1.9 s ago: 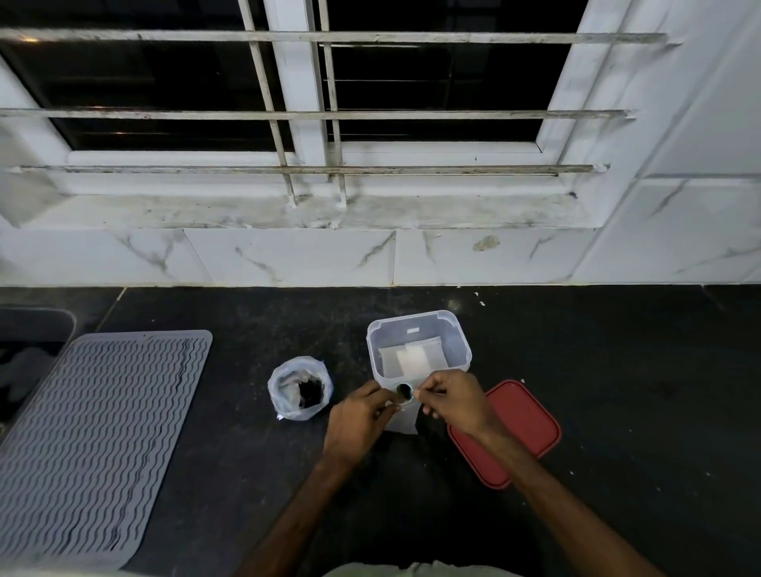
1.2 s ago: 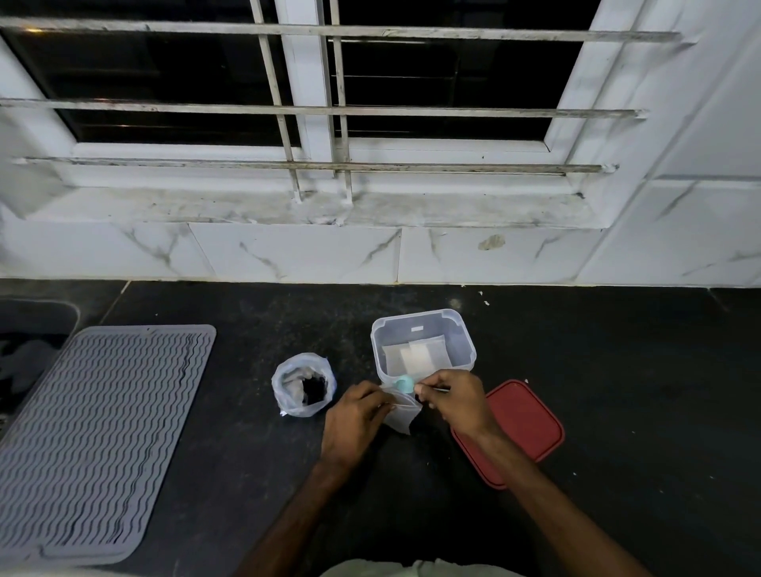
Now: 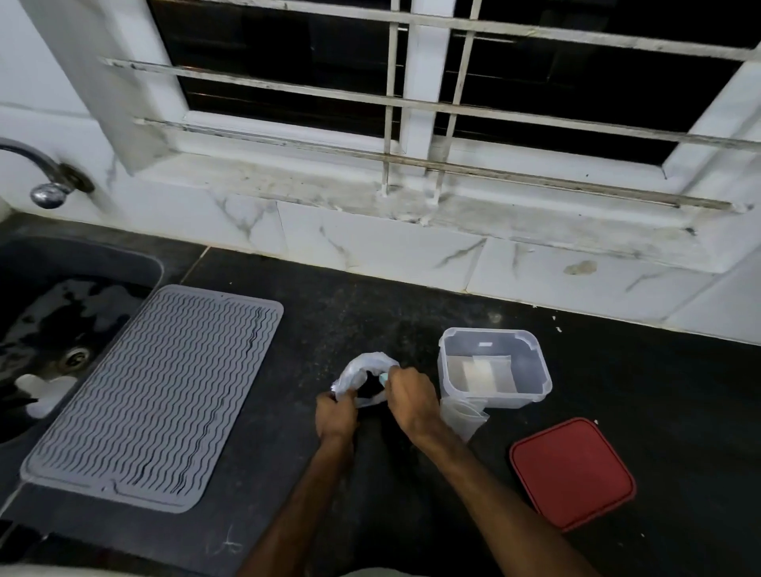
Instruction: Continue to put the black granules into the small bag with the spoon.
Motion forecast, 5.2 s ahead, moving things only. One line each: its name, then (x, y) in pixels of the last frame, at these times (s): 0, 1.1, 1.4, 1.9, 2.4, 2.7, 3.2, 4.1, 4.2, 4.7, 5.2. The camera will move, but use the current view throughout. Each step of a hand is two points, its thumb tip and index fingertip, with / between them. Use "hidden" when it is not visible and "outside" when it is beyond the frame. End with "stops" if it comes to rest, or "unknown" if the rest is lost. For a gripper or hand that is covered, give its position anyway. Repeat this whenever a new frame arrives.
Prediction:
light blue measuring spoon: (384, 378) (384, 378) (452, 377) (490, 410) (477, 413) (475, 412) (436, 399) (408, 385) (405, 384) (393, 378) (397, 384)
small clear zip bag: (463, 418) (463, 418) (463, 418) (483, 433) (474, 434) (477, 437) (474, 420) stops
bluish plastic bag of black granules: (365, 378) (366, 376) (366, 375) (366, 375) (366, 375) (366, 375) (366, 375) (384, 374) (389, 375) (390, 371) (376, 376)
left hand: (356, 380)/(350, 397) (362, 368)/(346, 380) (409, 384)/(410, 378) (462, 419)/(464, 413) (449, 420)/(453, 414) (455, 420)/(456, 413) (378, 397)/(363, 394) (374, 389)/(371, 388) (376, 391)/(374, 384) (372, 375)/(379, 389) (376, 379)/(354, 377)
right hand: (395, 378)/(394, 372) (393, 379)/(388, 388) (460, 381)/(456, 390) (495, 413)/(494, 425) (477, 421)/(483, 420) (478, 414)/(480, 422) (442, 399)/(445, 407) (394, 384)/(390, 399) (400, 384)/(394, 400) (397, 380)/(391, 399) (403, 386)/(399, 397)

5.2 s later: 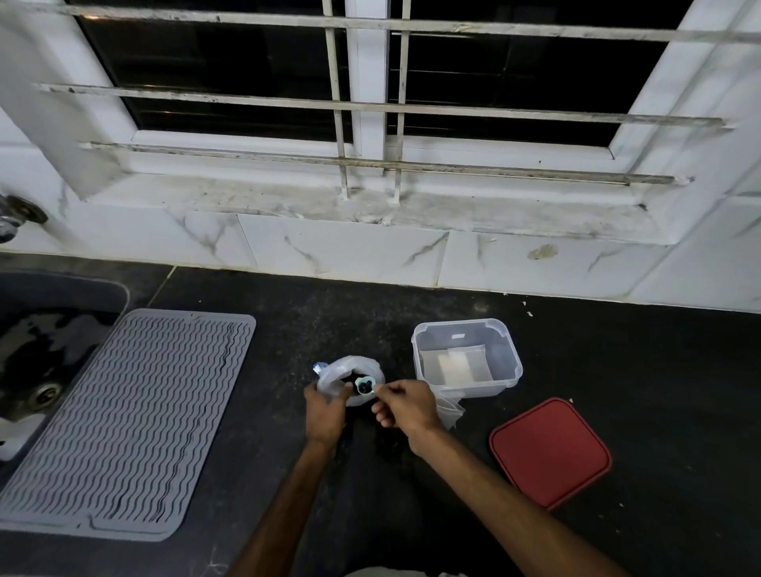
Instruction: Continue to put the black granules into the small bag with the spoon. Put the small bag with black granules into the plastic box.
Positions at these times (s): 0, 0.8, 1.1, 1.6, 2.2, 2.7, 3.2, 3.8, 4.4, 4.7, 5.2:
light blue measuring spoon: (367, 385) (488, 411) (487, 418) (478, 420) (475, 418) (541, 440) (536, 438) (592, 460) stops
small clear zip bag: (449, 412) (458, 431) (456, 435) (451, 432) (450, 433) (448, 430) (455, 425) (470, 433) (467, 430) (471, 418) (457, 405)
left hand: (351, 382)/(331, 383) (437, 414)/(440, 393) (438, 415)/(438, 406) (431, 421)/(433, 416) (430, 422)/(431, 413) (423, 412)/(424, 408) (423, 402)/(425, 405) (444, 415)/(447, 420) (444, 407)/(445, 412) (444, 405)/(447, 408) (410, 386)/(412, 390)
right hand: (377, 387)/(374, 398) (471, 403)/(470, 417) (467, 407)/(468, 415) (456, 420)/(460, 412) (457, 417)/(459, 410) (532, 432)/(530, 433) (522, 419)/(527, 415) (463, 423)/(465, 420) (456, 407)/(461, 411) (473, 406)/(478, 406) (454, 394)/(456, 369)

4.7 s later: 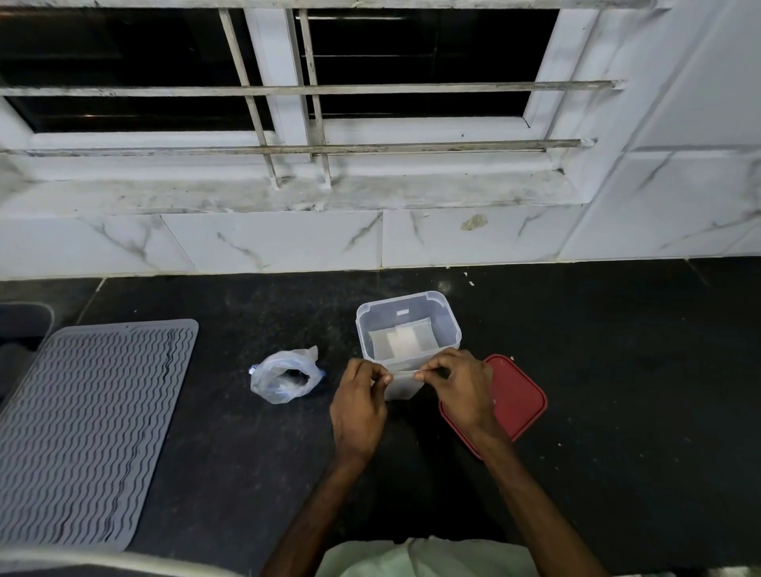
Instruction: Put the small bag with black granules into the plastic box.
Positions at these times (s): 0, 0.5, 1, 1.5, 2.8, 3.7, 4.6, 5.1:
small clear zip bag: (403, 383) (387, 372) (384, 379) (392, 391) (387, 395) stops
small clear zip bag: hidden hidden hidden hidden (412, 343) (379, 355) (381, 363) (371, 355)
left hand: (386, 377)/(388, 379) (350, 363)/(352, 367) (358, 369)/(359, 373) (375, 390)/(373, 393) (349, 378)/(347, 366) (362, 344)/(368, 346) (372, 361)/(378, 362) (364, 358)/(371, 360)
right hand: (414, 373)/(418, 373) (391, 364)/(392, 340) (391, 365)/(395, 367) (405, 386)/(409, 384) (420, 326)/(422, 313) (369, 349)/(387, 355) (370, 342)/(374, 357) (368, 344)/(370, 349)

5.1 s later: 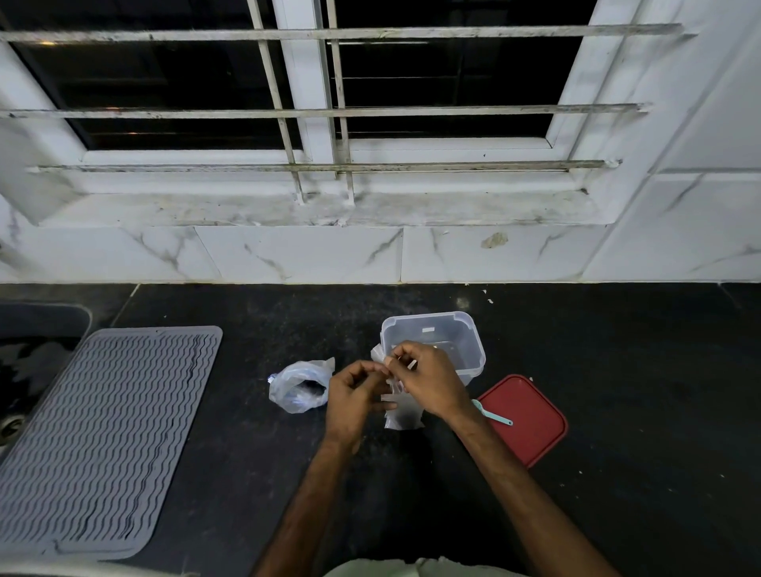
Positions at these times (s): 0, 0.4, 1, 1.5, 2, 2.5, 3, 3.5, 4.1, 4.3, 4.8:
small clear zip bag: (388, 369) (386, 372) (386, 356) (374, 355) (387, 372) (391, 380) (386, 367) (386, 365) (389, 395) (383, 383) (391, 394)
left hand: (381, 372)/(388, 374) (375, 373)/(378, 377) (367, 366)/(368, 371) (382, 365)/(385, 368) (410, 382)/(392, 342) (413, 391)/(399, 352) (389, 372)/(380, 367) (369, 387)/(377, 377) (405, 418)/(400, 370) (409, 403)/(393, 372) (424, 428)/(408, 376)
right hand: (385, 358)/(387, 364) (389, 356)/(392, 360) (402, 351)/(411, 334) (387, 360)/(382, 358) (396, 378)/(401, 370) (395, 373)/(400, 373) (374, 378)/(381, 372) (393, 362)/(392, 368) (398, 392)/(388, 393) (402, 402)/(381, 396) (392, 402)/(389, 396)

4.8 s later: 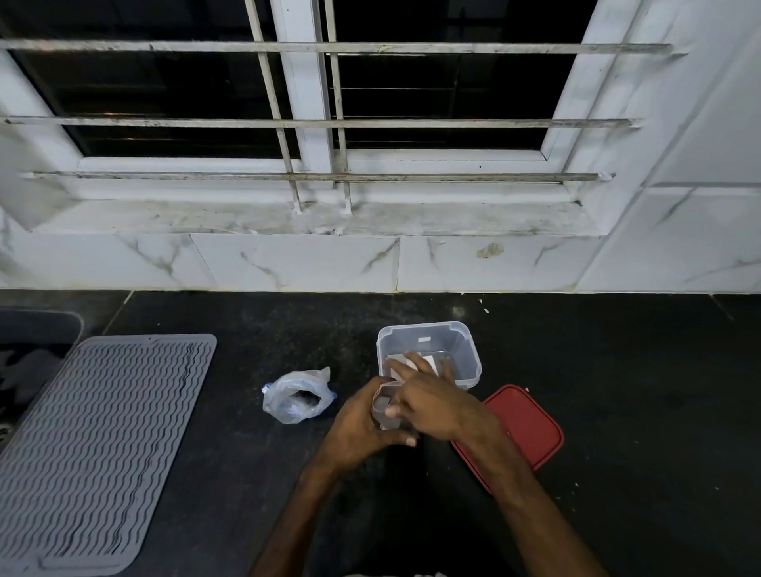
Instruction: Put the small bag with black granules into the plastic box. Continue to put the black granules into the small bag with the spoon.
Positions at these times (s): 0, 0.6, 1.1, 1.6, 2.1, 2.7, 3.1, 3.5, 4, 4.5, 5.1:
light blue measuring spoon: (483, 424) (483, 424) (483, 424) (483, 424) (483, 424) (467, 416) (463, 405) (343, 380) (324, 387) (320, 391) (336, 376)
small clear zip bag: (386, 406) (393, 405) (414, 454) (418, 449) (395, 430) (392, 436) stops
bluish plastic bag of black granules: (297, 395) (297, 395) (297, 395) (297, 395) (297, 395) (297, 395) (299, 394) (314, 386) (315, 392) (319, 392) (307, 409)
left hand: (419, 440)/(404, 388) (415, 421)/(399, 368) (414, 456)/(402, 412) (407, 461)/(394, 413) (402, 460)/(385, 419) (360, 440)/(337, 427) (301, 395)/(259, 395) (301, 378)/(291, 388) (299, 395)/(300, 399) (305, 390)/(301, 393) (299, 393)/(256, 388)
right hand: (388, 414)/(385, 407) (390, 398)/(381, 385) (411, 429)/(402, 424) (419, 439)/(420, 429) (404, 433)/(405, 418) (479, 416)/(485, 416) (480, 416)/(482, 417) (352, 393)/(359, 392) (340, 392)/(341, 390) (346, 392)/(346, 408) (374, 382)/(373, 388)

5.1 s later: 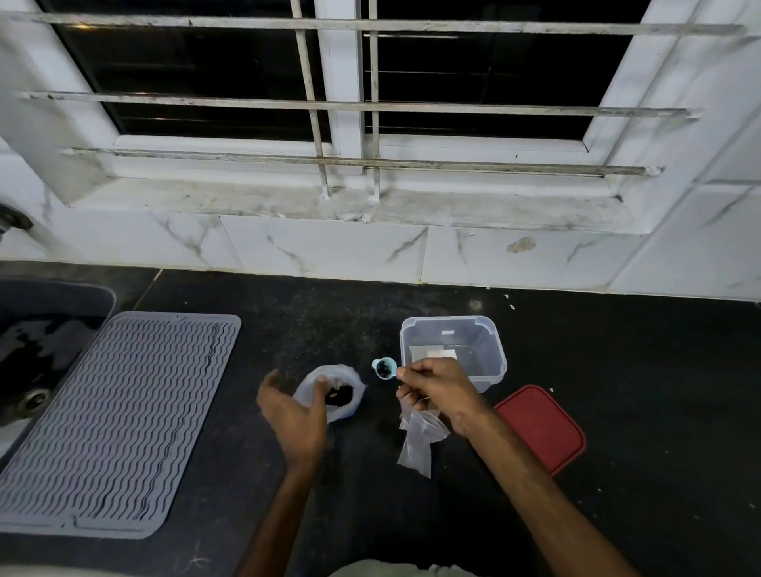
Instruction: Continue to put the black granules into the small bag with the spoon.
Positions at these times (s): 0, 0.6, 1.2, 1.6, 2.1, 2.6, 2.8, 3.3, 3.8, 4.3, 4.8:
light blue measuring spoon: (388, 370) (458, 402) (450, 401) (439, 420) (441, 407) (442, 391) (402, 389) (335, 384) (344, 384) (334, 382) (337, 377)
small clear zip bag: (420, 441) (436, 460) (427, 446) (432, 427) (428, 436) (428, 436) (413, 425) stops
left hand: (322, 379)/(280, 371) (422, 426)/(423, 422) (415, 432)/(408, 425) (416, 435)/(414, 431) (420, 438)/(422, 429) (429, 429)/(421, 403) (347, 397)/(330, 393) (320, 402)/(308, 409) (330, 398)/(333, 389) (317, 388)/(331, 388) (311, 380)/(288, 384)
right hand: (398, 373)/(397, 378) (454, 405)/(454, 415) (445, 402)/(447, 409) (435, 419)/(439, 427) (437, 415)/(439, 409) (445, 397)/(447, 399) (410, 391)/(414, 396) (354, 386)/(357, 377) (351, 390)/(352, 404) (348, 387)/(347, 406) (358, 385)/(358, 392)

